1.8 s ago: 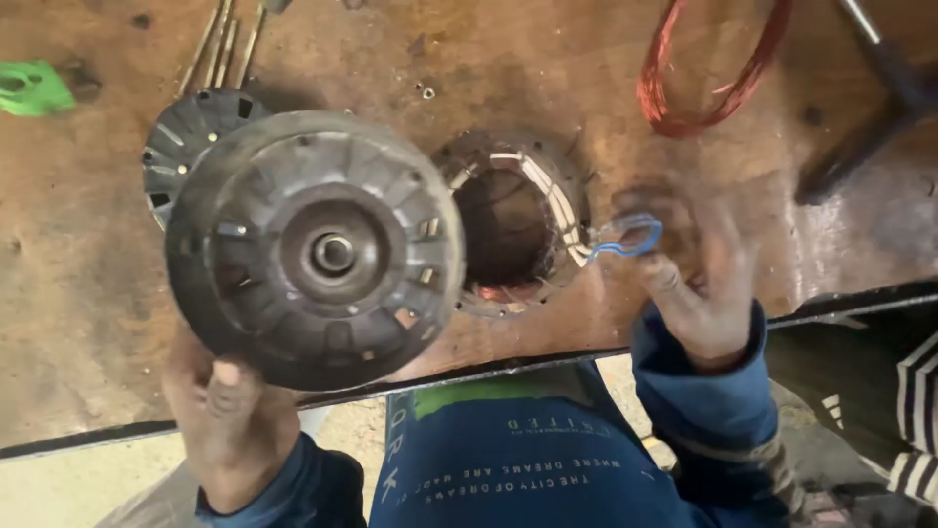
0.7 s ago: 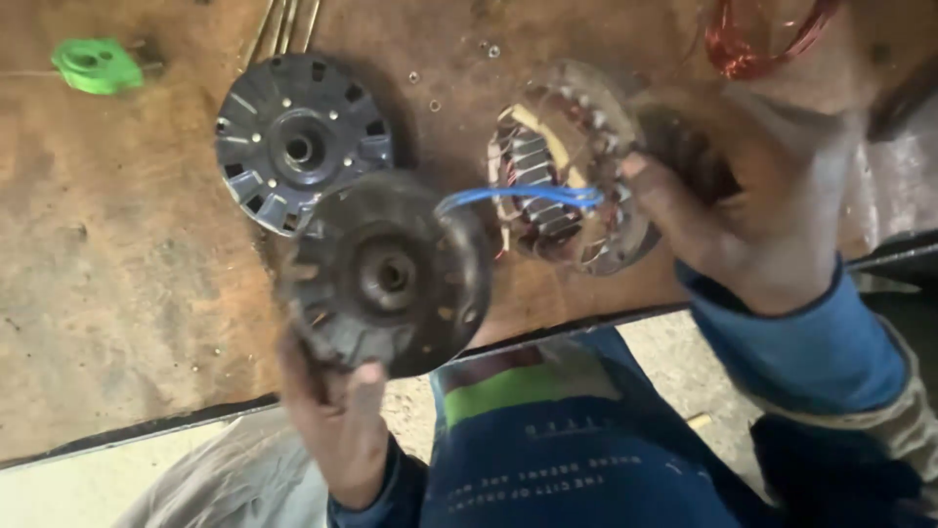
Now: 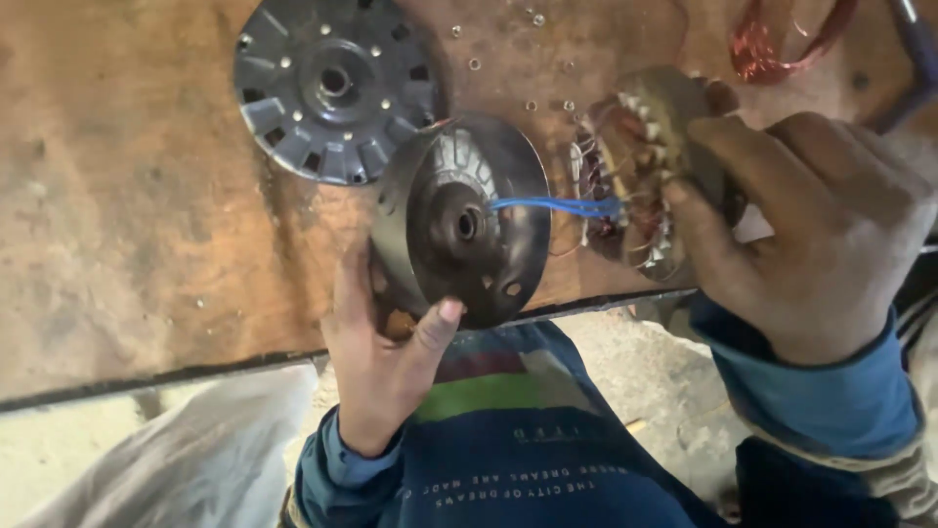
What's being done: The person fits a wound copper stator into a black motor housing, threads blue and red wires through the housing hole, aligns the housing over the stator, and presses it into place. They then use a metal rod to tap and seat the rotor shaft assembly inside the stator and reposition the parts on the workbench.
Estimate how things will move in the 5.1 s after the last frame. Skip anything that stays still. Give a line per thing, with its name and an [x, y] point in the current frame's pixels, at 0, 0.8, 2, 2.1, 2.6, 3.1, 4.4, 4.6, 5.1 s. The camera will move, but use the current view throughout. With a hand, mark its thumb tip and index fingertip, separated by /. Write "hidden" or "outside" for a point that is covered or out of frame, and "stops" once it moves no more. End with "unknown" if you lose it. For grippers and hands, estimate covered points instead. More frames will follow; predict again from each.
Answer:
black motor housing: [460, 223] [459, 228] [554, 206] [544, 190] [545, 161] [527, 164] [553, 179] [553, 186] [561, 176]
copper-wound stator with blue leads: [652, 173] [596, 134] [780, 150] [791, 145] [803, 178] [750, 208] [758, 172] [735, 180] [764, 165]
left hand: [456, 295]/[387, 224] [500, 308]/[414, 246] [551, 283]/[489, 188] [538, 275]/[467, 184] [534, 279]/[454, 194] [507, 271]/[442, 188] [519, 253]/[485, 169] [515, 244]/[491, 225] [548, 288]/[515, 201]
right hand: [678, 190]/[719, 132] [500, 225]/[462, 183] [622, 180]/[637, 163] [642, 167]/[661, 145] [648, 204]/[632, 173] [568, 221]/[554, 197] [634, 243]/[610, 207] [580, 257]/[562, 230] [595, 274]/[574, 210]

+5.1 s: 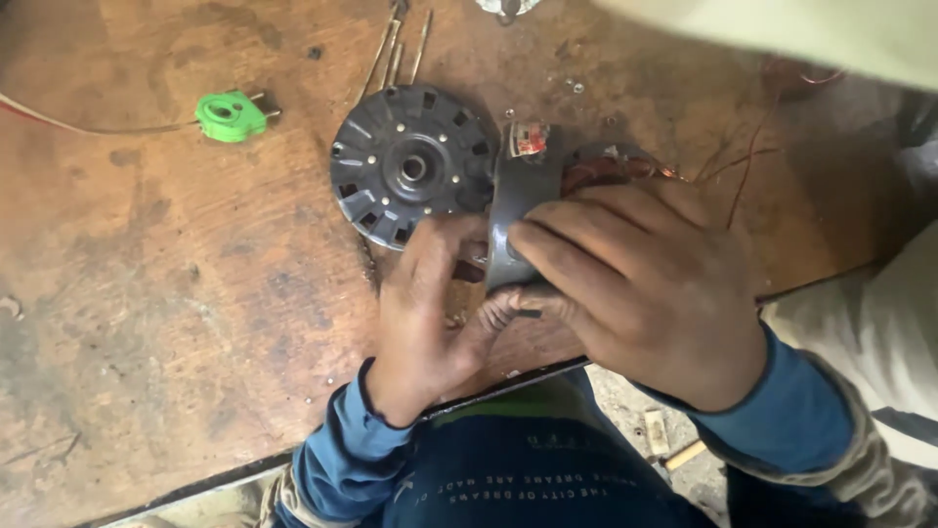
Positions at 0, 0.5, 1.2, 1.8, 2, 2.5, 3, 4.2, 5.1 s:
black motor housing: [523, 198] [519, 213] [521, 217] [516, 213] [513, 212] [513, 209] [489, 210] [545, 200] [589, 191]
copper-wound stator with blue leads: [623, 173] [659, 209] stops
left hand: [527, 296]/[487, 225] [561, 324]/[498, 223] [561, 317]/[496, 221] [550, 311]/[480, 211] [548, 316]/[478, 219] [547, 325]/[481, 225] [529, 311]/[453, 217] [571, 305]/[502, 216] [616, 291]/[540, 223]
right hand: [558, 278]/[524, 225] [550, 270]/[524, 222] [545, 225]/[554, 216] [610, 360]/[622, 343] [579, 337]/[561, 272] [569, 300]/[538, 247] [539, 265]/[512, 223] [684, 257]/[671, 230] [591, 285]/[591, 261]

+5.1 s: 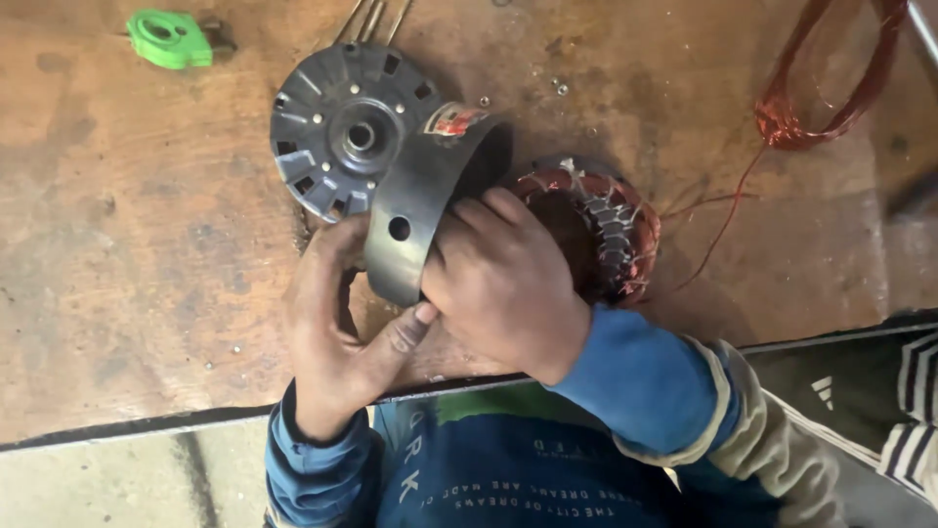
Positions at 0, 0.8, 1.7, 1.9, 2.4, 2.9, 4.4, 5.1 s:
black motor housing: [432, 198] [428, 202] [367, 199] [371, 196] [363, 197] [362, 206] [343, 238] [353, 226]
copper-wound stator with blue leads: [583, 235] [583, 235] [583, 235] [583, 235] [583, 235] [553, 268] [518, 279] [537, 299]
left hand: [439, 303]/[377, 219] [439, 303]/[373, 219] [377, 291]/[306, 192] [385, 286]/[346, 195] [373, 283]/[332, 221] [372, 300]/[342, 233] [302, 264]/[290, 204] [302, 240]/[289, 195]
right hand: [427, 291]/[433, 269] [451, 245]/[432, 210] [439, 252]/[439, 220] [422, 256]/[420, 227] [422, 249]/[426, 225] [505, 233]/[461, 178] [477, 261]/[452, 249] [462, 349]/[486, 260]

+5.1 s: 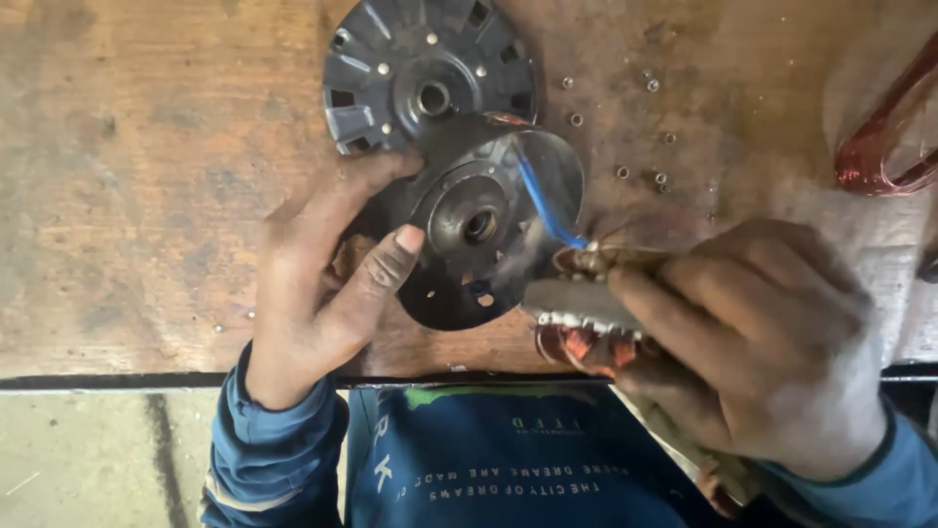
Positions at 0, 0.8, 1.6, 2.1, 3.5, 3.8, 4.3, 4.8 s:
black motor housing: [481, 220] [484, 237] [452, 278] [447, 292] [507, 217] [532, 220] [531, 222] [523, 219]
copper-wound stator with blue leads: [616, 308] [609, 314] [557, 357] [550, 357] [740, 221] [788, 184] [743, 199] [724, 203]
left hand: [420, 231]/[402, 173] [449, 337]/[422, 246] [445, 357]/[429, 246] [459, 371]/[437, 260] [467, 227]/[452, 169] [500, 261]/[475, 187] [516, 301]/[496, 204] [510, 302]/[493, 202]
right hand: [606, 375]/[628, 275] [532, 412]/[515, 356] [558, 327]/[539, 279] [558, 285]/[548, 257] [557, 266]/[558, 232] [562, 274]/[564, 235] [579, 265]/[577, 224] [569, 254]/[565, 214]

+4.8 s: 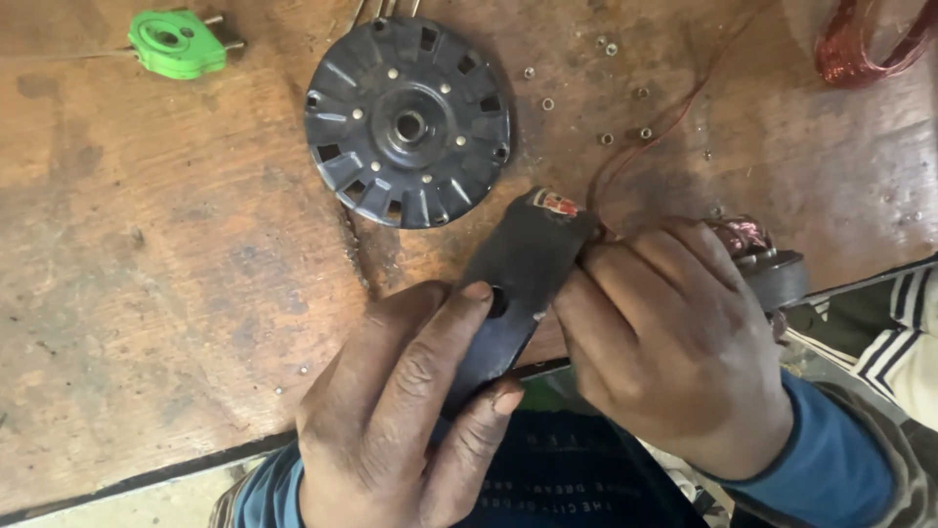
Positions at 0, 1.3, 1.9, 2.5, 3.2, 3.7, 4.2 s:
black motor housing: [513, 296] [563, 296] [555, 291] [459, 246] [486, 248] [487, 269] [520, 313]
copper-wound stator with blue leads: [733, 276] [799, 287] [832, 299] [786, 280] [746, 252] [765, 269] [790, 280]
left hand: [520, 386]/[477, 289] [539, 336]/[529, 260] [516, 296]/[512, 231] [439, 353]/[455, 331] [430, 224]/[391, 173] [468, 281]/[413, 208] [536, 364]/[445, 291]
right hand: [572, 304]/[557, 266] [629, 352]/[625, 315] [656, 364]/[648, 335] [627, 376]/[620, 352] [594, 356]/[593, 318] [584, 313]/[578, 266] [620, 305]/[622, 270]

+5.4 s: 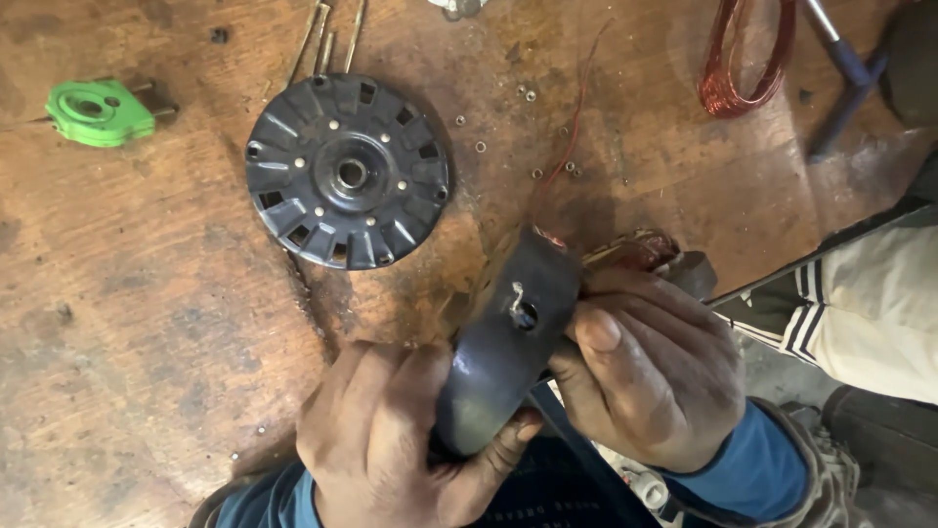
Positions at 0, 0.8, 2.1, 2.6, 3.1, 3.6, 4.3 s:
black motor housing: [506, 340] [500, 336] [482, 332] [481, 325] [486, 327] [487, 306] [465, 291]
copper-wound stator with blue leads: [652, 274] [654, 282] [628, 297] [624, 292] [622, 304] [582, 321] [574, 328]
left hand: [539, 411]/[439, 348] [533, 409]/[428, 329] [476, 326]/[462, 248] [474, 339]/[469, 315] [443, 292]/[436, 296] [470, 307]/[449, 274] [480, 339]/[442, 274]
right hand: [550, 339]/[589, 280] [543, 334]/[580, 319] [523, 325]/[545, 335] [526, 358]/[529, 363] [524, 328]/[551, 292] [524, 321]/[547, 289] [516, 326]/[536, 323]

